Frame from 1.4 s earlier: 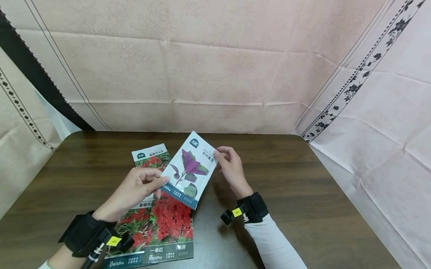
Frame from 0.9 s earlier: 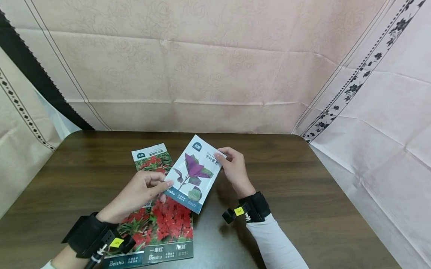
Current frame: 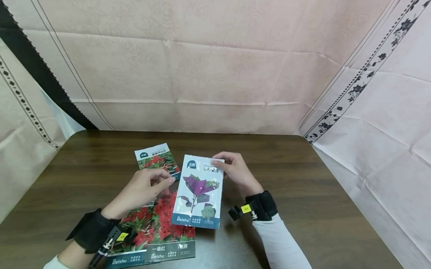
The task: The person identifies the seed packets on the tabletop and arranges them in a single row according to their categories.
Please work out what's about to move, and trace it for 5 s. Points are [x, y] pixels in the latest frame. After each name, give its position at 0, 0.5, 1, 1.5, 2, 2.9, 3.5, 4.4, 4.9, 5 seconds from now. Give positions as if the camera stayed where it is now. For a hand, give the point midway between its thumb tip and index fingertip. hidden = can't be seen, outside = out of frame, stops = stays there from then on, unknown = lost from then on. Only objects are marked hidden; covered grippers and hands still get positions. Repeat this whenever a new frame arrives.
purple perilla seed packet: [199, 191] [203, 204] [201, 208] [201, 215] [205, 213] [201, 215] [200, 215] stops
left hand: [171, 183] [177, 179] [175, 182] [179, 184] [184, 190] [185, 208] [185, 209] [149, 130] [138, 147] [138, 149]
right hand: [210, 161] [205, 171] [200, 175] [204, 182] [208, 184] [206, 187] [206, 182] [203, 178] stops

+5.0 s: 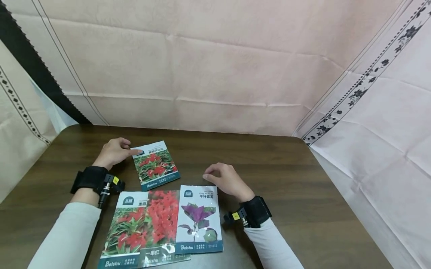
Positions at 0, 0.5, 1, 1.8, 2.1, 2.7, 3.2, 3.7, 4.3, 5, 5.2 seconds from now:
red balsam flower seed packet: [155, 164] [155, 163] [153, 156] [174, 172] [187, 191] [199, 191] [205, 184] [214, 180] [219, 180] [227, 188] [228, 192]
left hand: [134, 146] [136, 149] [132, 144] [154, 150] [167, 165] [179, 168] [177, 162] [193, 185] [197, 205] [206, 216] [209, 222]
right hand: [202, 177] [202, 176] [202, 177] [205, 163] [206, 159] [212, 158] [219, 154] [228, 150] [230, 150] [237, 159] [238, 164]

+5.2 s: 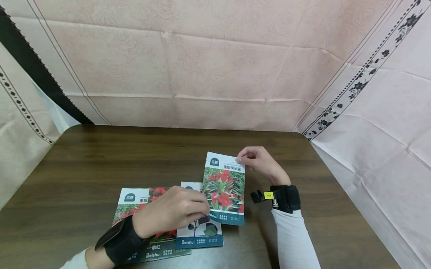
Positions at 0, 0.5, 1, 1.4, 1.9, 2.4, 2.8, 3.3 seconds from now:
red balsam flower seed packet: [224, 188] [227, 200] [229, 208] [230, 210] stops
left hand: [207, 217] [212, 231] [215, 238] [215, 241] [213, 239] [214, 241] [214, 244] [216, 246]
right hand: [236, 160] [236, 169] [236, 176] [236, 178] [236, 180] [234, 182] stops

